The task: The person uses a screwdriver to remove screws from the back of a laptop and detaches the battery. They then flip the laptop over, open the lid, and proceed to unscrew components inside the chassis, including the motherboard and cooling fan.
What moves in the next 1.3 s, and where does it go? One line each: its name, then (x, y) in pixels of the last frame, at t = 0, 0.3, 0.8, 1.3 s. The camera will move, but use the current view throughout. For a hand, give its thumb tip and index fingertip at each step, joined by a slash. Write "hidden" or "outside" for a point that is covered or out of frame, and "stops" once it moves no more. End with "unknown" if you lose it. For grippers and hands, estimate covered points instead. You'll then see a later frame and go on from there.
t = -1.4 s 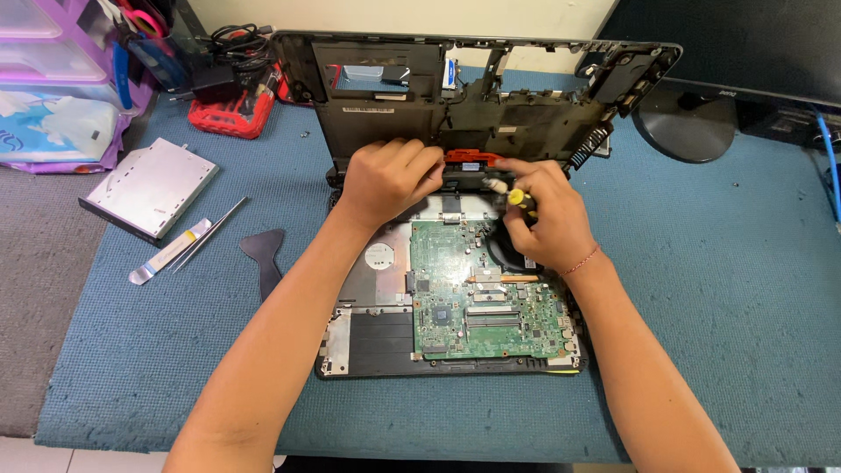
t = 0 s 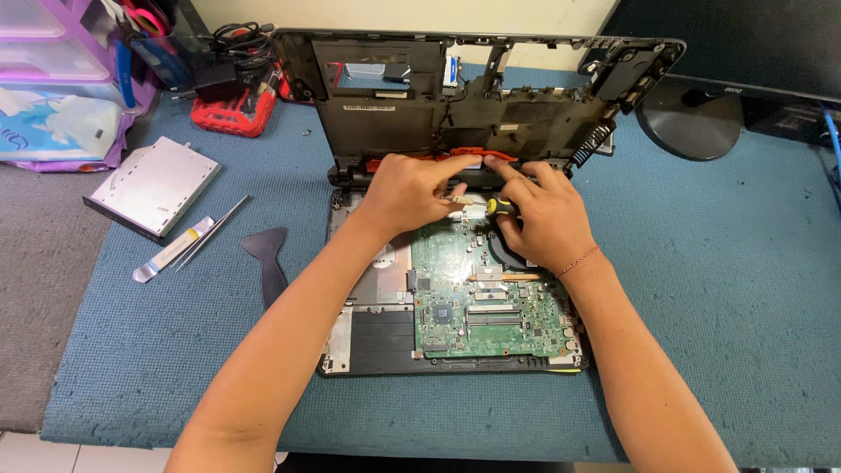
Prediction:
left hand: (461, 184)/(476, 160) (450, 166)/(445, 159) (449, 164)/(447, 156) (454, 176)/(454, 157)

